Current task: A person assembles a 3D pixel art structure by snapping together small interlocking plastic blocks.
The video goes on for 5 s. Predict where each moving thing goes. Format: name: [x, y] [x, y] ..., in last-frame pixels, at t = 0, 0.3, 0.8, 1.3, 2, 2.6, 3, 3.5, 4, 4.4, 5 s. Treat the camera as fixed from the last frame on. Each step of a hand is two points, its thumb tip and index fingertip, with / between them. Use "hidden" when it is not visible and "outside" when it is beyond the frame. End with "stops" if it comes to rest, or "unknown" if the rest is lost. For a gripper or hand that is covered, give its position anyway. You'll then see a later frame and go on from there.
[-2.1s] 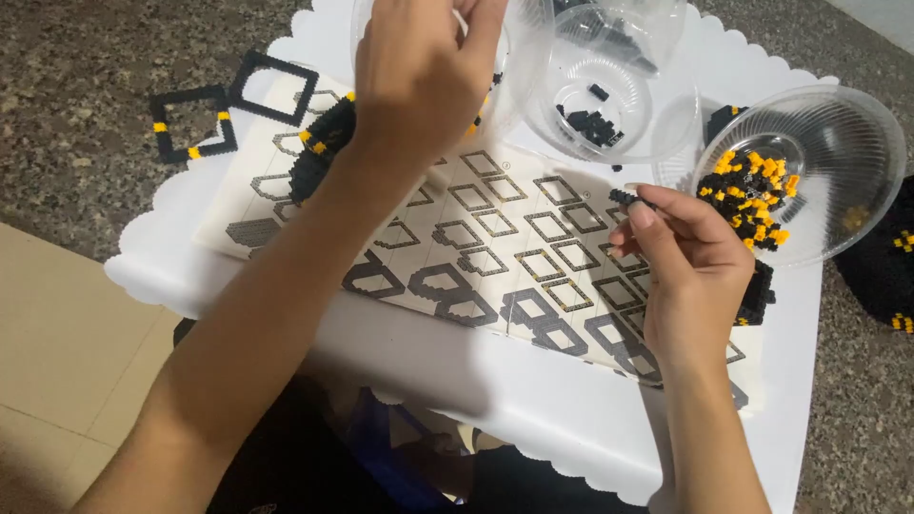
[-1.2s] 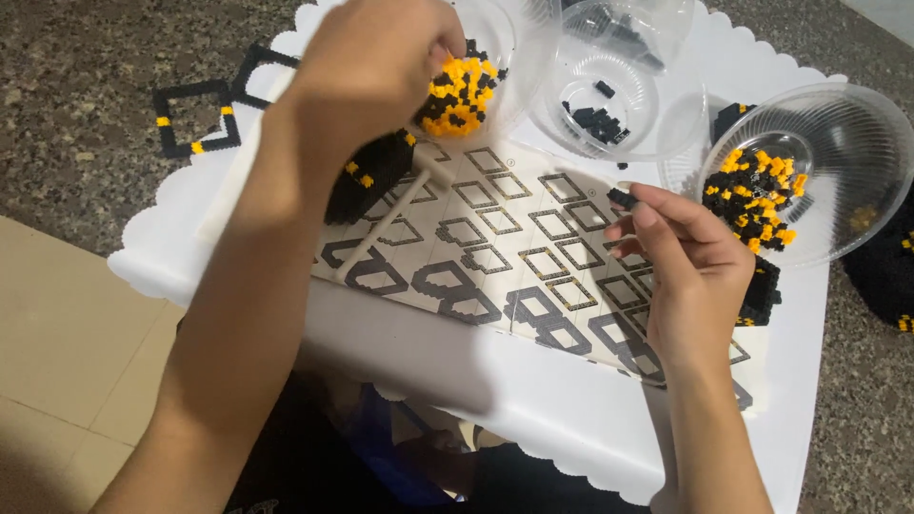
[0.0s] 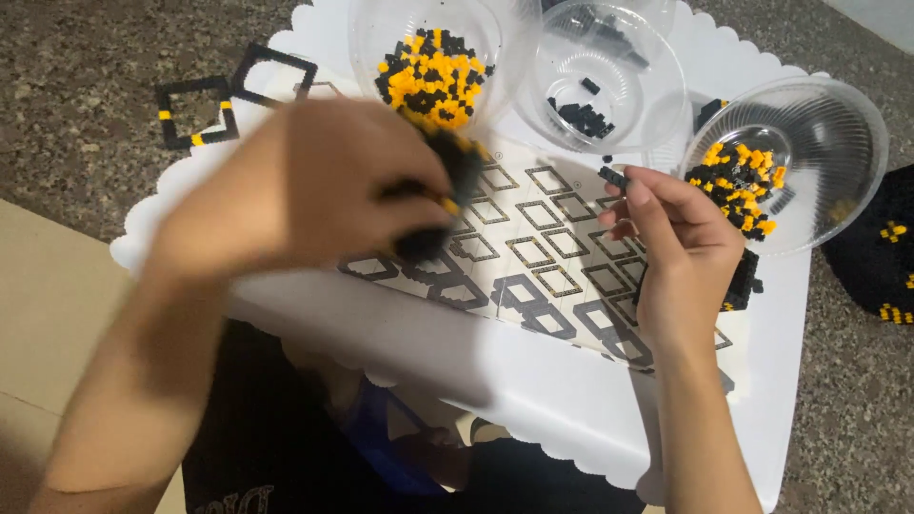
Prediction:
black and yellow block box structure: [440, 193] [449, 211] [416, 210] [414, 208] [421, 205] [420, 203] [424, 203] [424, 201] [426, 206] [428, 208] [423, 213]
black block strip: [614, 178] [611, 179] [608, 182] [602, 184] [597, 181] [598, 181] [600, 182] [600, 181] [603, 179] [596, 181] [583, 189]
left hand: [448, 213]/[439, 204] [461, 235]/[438, 232] [377, 216]/[376, 214] [393, 262]/[397, 238] [434, 265]/[404, 222] [443, 242]/[407, 190] [444, 246]/[410, 192] [444, 243]/[412, 186] [442, 258]/[422, 185] [429, 269]/[408, 206] [308, 224]/[324, 219]
right hand: [637, 186]/[630, 172] [632, 186]/[628, 173] [629, 188]/[625, 175] [622, 192]/[616, 178] [619, 188]/[614, 178] [619, 189]/[615, 178] [621, 188]/[614, 176] [623, 188]/[614, 175] [624, 186]/[617, 174] [609, 194]/[609, 173] [594, 199]/[593, 184]

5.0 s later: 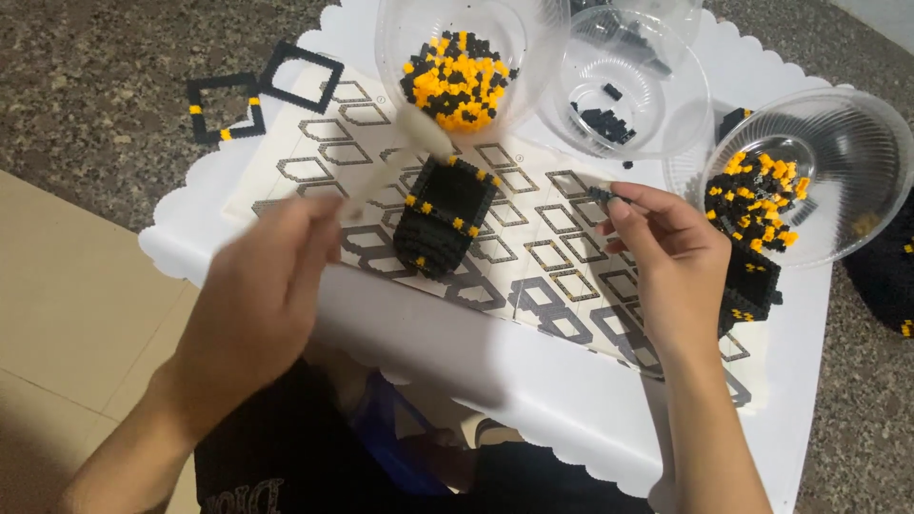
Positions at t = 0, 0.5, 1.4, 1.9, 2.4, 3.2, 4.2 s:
black and yellow block box structure: [446, 214] [446, 214] [446, 213] [397, 191] [382, 179] stops
small white plastic mallet: [386, 171] [399, 224] [290, 165] stops
black block strip: [604, 196] [602, 196] [606, 194] [599, 197] [625, 188] [628, 191] [622, 176]
left hand: [333, 223]/[348, 217] [333, 268]/[355, 246] [471, 280]/[466, 211] [426, 227]/[429, 170] [597, 175]/[628, 176] [616, 181]/[632, 173] [619, 184]/[632, 163]
right hand: [616, 206]/[615, 191] [614, 205]/[612, 194] [627, 203]/[616, 189] [622, 208]/[614, 188] [636, 201]/[633, 184] stops

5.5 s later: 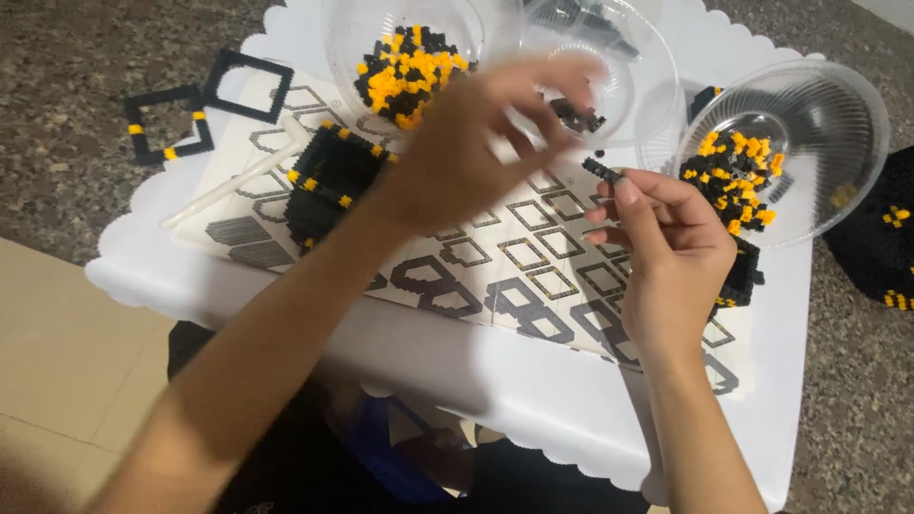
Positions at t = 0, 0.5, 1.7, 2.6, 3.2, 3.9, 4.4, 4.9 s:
small white plastic mallet: [240, 178] [240, 178] [240, 178] [240, 178] [240, 178] [240, 178] [240, 178] [254, 167]
black block strip: [601, 171] [602, 168] [605, 170] [595, 179] [607, 171] [605, 178] [603, 181] [551, 221]
tiny yellow block: hidden hidden hidden hidden [585, 165] [586, 173] [581, 173] [532, 215]
left hand: [585, 140]/[588, 110] [395, 121]/[449, 108] [418, 109]/[448, 110] [585, 146]/[594, 128] [580, 168]/[593, 150] [579, 173]/[593, 162] [583, 175]/[589, 166] [255, 209]/[230, 175]
right hand: [625, 187]/[623, 181] [626, 184]/[626, 182] [628, 183]/[631, 176] [623, 187]/[619, 180] [631, 185]/[631, 181] [631, 187]/[631, 185] [629, 192]/[623, 185] [579, 221]/[567, 225]

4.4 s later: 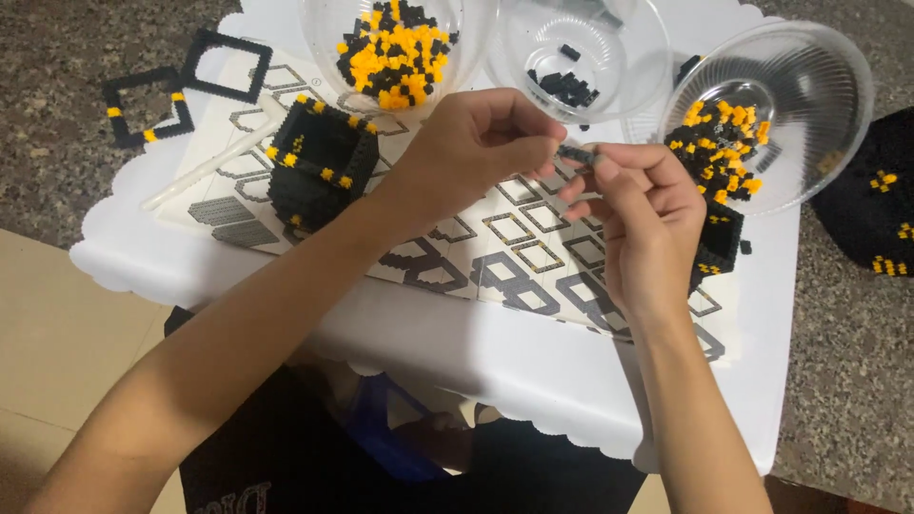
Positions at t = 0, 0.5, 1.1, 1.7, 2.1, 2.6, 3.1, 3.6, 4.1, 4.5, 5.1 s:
small white plastic mallet: [219, 158] [227, 150] [332, 171] [499, 165] [515, 194] [518, 174] [513, 202] [453, 169] [466, 185] [416, 181] [416, 181]
black block strip: [577, 154] [531, 200] [531, 195] [534, 195] [539, 196] [530, 196] [532, 198] [524, 198] [527, 194] [535, 194] [545, 195]
tiny yellow block: [556, 147] [512, 193] [516, 188] [516, 190] [514, 191] [512, 191] [512, 189] [507, 193] [512, 186] [520, 187] [529, 190]
left hand: [556, 147]/[563, 139] [228, 192]/[201, 158] [261, 254]/[308, 212] [440, 218]/[495, 163] [431, 240]/[501, 179] [457, 218]/[502, 160] [446, 246]/[502, 189] [405, 206]/[441, 161] [428, 204]/[462, 172] [559, 122]/[592, 97] [518, 96]/[546, 98]
right hand: [604, 165]/[598, 158] [558, 198]/[547, 203] [556, 203]/[546, 187] [558, 201]/[550, 183] [557, 202]/[551, 190] [552, 202]/[546, 188] [550, 207]/[546, 189] [545, 208]/[541, 185] [544, 212]/[542, 188] [557, 209]/[557, 184] [555, 208]/[546, 179]

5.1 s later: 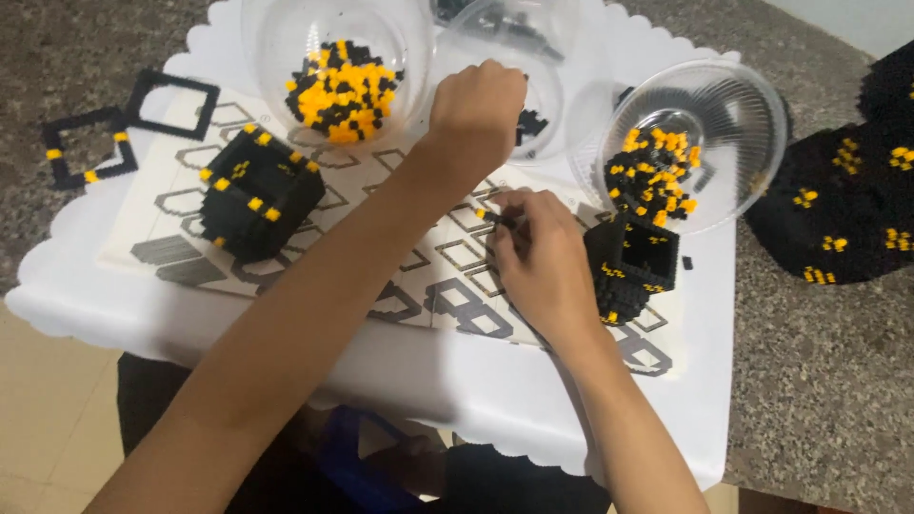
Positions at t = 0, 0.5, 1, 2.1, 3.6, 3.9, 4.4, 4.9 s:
tiny black block: [687, 263] [687, 263] [687, 263] hidden hidden hidden hidden [569, 129]
left hand: [472, 123]/[497, 125] [529, 75]/[555, 85] [561, 184]/[568, 184] [537, 189]/[523, 153] [487, 156]/[507, 161] [564, 154]/[611, 70] [541, 200]/[617, 80] [558, 137]/[573, 121]
right hand: [506, 231]/[496, 203] [501, 220]/[504, 202] [732, 254]/[743, 251] [685, 166]/[689, 161] [538, 142]/[541, 131] [566, 156]/[572, 123] [539, 163]/[536, 158] [579, 148]/[576, 143]

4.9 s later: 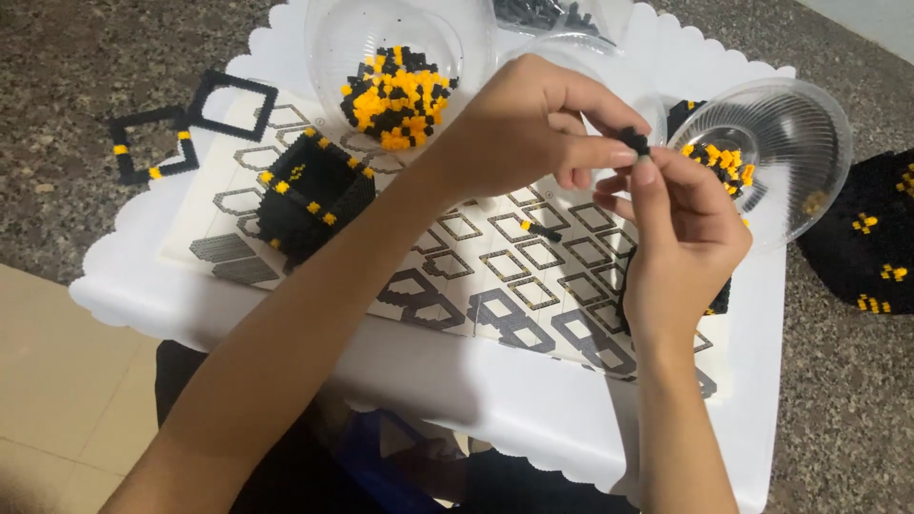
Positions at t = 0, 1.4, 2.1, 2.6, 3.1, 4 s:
black block strip: [543, 231] [543, 231] [521, 240] [547, 245] [563, 240] [578, 209]
tiny yellow block: [526, 224] [526, 224] [513, 236] hidden hidden [564, 190]
tiny black block: [631, 137] [575, 74] [585, 50] [596, 146] hidden hidden
tiny black block: [641, 147] [574, 82] [585, 56] [610, 150] hidden hidden
left hand: [629, 155]/[642, 138] [566, 58]/[584, 50] [570, 55]/[573, 57] [596, 153]/[634, 150] [582, 221]/[589, 220] [559, 195]/[551, 196]
right hand: [647, 166]/[642, 160] [606, 163]/[615, 141] [534, 249]/[517, 212] [520, 237]/[528, 233] [538, 236]/[565, 185] [569, 222]/[580, 188]

